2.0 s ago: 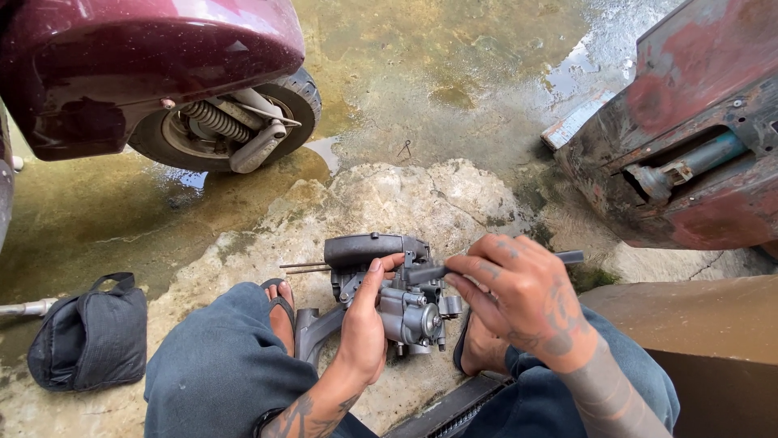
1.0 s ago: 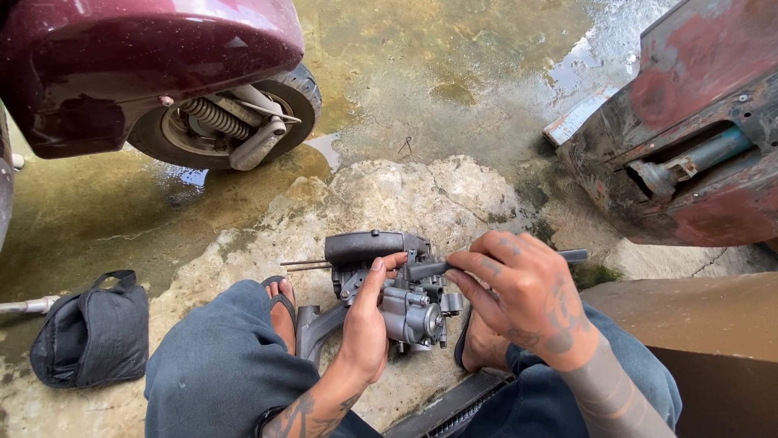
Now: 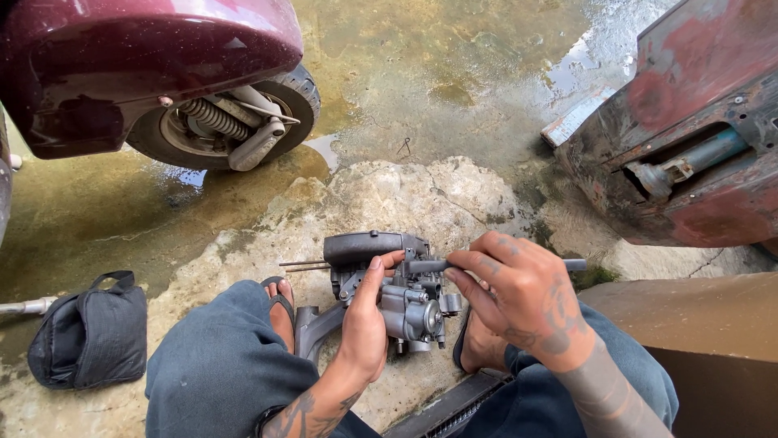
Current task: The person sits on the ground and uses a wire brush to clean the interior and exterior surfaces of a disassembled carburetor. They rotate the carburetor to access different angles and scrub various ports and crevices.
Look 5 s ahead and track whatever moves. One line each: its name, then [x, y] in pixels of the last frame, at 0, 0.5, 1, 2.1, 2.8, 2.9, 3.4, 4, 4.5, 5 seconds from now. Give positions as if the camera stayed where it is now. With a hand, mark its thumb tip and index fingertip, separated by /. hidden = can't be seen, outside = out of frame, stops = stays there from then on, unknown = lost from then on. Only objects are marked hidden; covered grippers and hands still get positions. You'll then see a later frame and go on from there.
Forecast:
gray-handled wire brush: [436, 265] [435, 268] [435, 269] [433, 272] [438, 266] [432, 273] [432, 277] [442, 279] [432, 283] [436, 281]
left hand: [373, 261]/[408, 253] [370, 262]/[406, 254] [371, 262]/[406, 254] [372, 261]/[406, 251] [372, 262]/[407, 254] [372, 261]/[406, 253] [374, 260]/[406, 253] [378, 263]/[413, 256] [385, 263]/[421, 263] [380, 262]/[420, 263]
right hand: [449, 267]/[451, 258] [447, 269]/[448, 261] [447, 270]/[451, 263] [444, 280]/[448, 270] [451, 274]/[452, 263] [444, 281]/[446, 270] [442, 285]/[444, 272] [457, 281]/[456, 270] [445, 290]/[444, 274] [448, 290]/[448, 274]

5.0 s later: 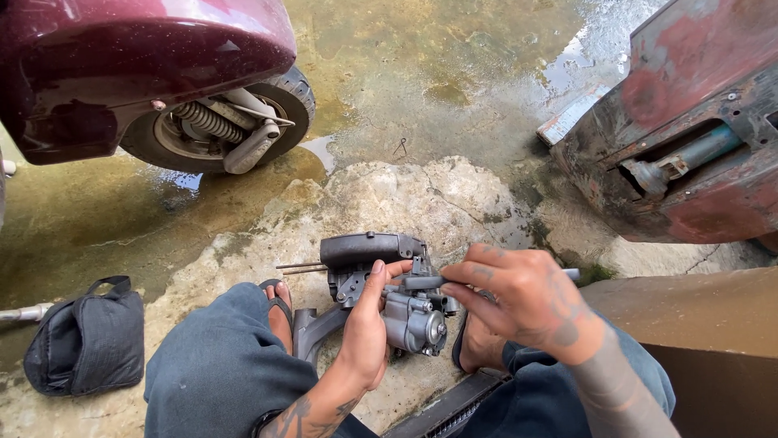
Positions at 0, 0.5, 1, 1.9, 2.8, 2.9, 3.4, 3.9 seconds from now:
gray-handled wire brush: [432, 282] [446, 281] [455, 275] [438, 273] [428, 280] [422, 282] [446, 278] [425, 282]
left hand: [376, 263]/[416, 264] [371, 265]/[417, 264] [359, 264]/[416, 263] [369, 260]/[416, 261] [369, 267]/[415, 262] [370, 267]/[415, 262] [363, 264]/[411, 258] [371, 266]/[416, 261]
right hand: [444, 290]/[444, 275] [463, 290]/[459, 279] [473, 281]/[466, 272] [449, 277]/[451, 268] [437, 287]/[447, 279] [433, 290]/[441, 282] [457, 292]/[464, 279] [437, 290]/[442, 275]

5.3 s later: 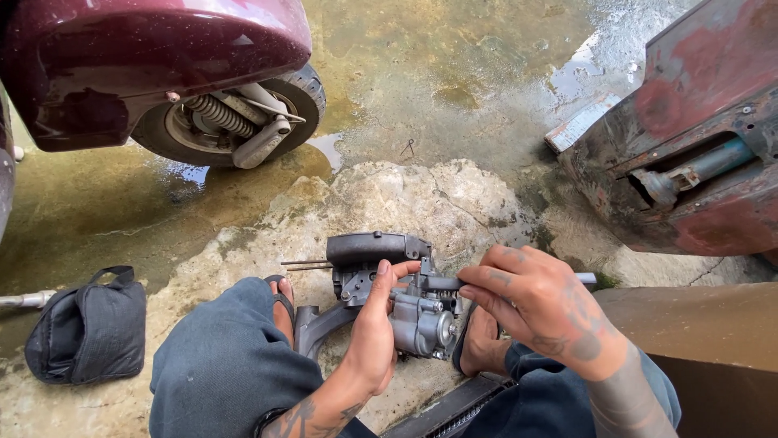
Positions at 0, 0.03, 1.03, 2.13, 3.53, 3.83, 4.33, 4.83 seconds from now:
right hand: [466, 292]/[461, 277] [465, 294]/[460, 279] [481, 290]/[477, 277] [476, 285]/[472, 274] [473, 300]/[459, 287] [476, 289]/[469, 272] [466, 294]/[460, 279] [470, 301]/[460, 288]

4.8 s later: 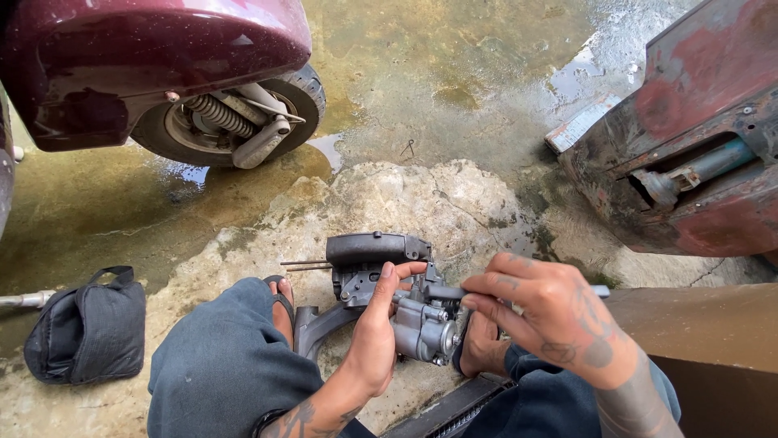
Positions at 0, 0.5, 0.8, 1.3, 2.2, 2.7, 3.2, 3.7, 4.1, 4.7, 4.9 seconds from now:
gray-handled wire brush: [453, 293] [459, 285] [460, 285] [455, 290] [464, 279] [464, 280] [458, 287] [453, 290] [465, 267] [466, 277] [462, 289]
right hand: [469, 301]/[459, 288] [475, 293]/[468, 280] [476, 293]/[469, 282] [469, 299]/[463, 287] [481, 288]/[478, 277] [479, 290]/[478, 280] [474, 298]/[468, 283] [467, 300]/[460, 285] [481, 276]/[471, 261] [478, 282]/[470, 266] [479, 293]/[464, 277]

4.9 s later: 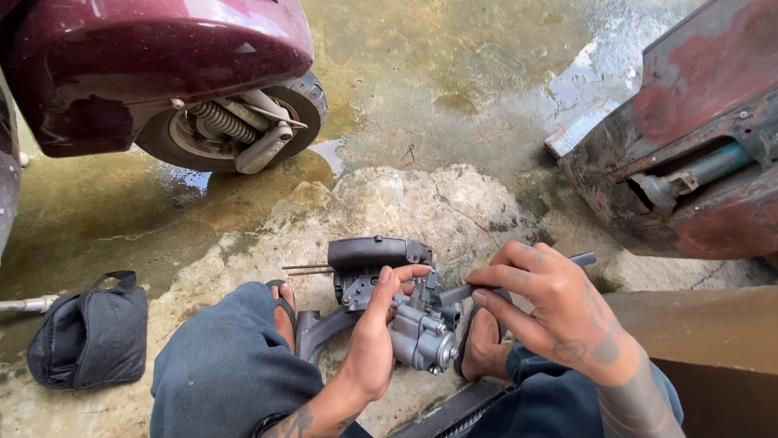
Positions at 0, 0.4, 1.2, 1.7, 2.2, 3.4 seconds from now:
gray-handled wire brush: [463, 292] [466, 289] [466, 294] [442, 295] [464, 268] [472, 298]
right hand: [480, 296]/[465, 280] [485, 293]/[474, 279] [484, 301]/[468, 290] [460, 301]/[452, 284] [480, 276]/[470, 255] [484, 299]/[481, 290]

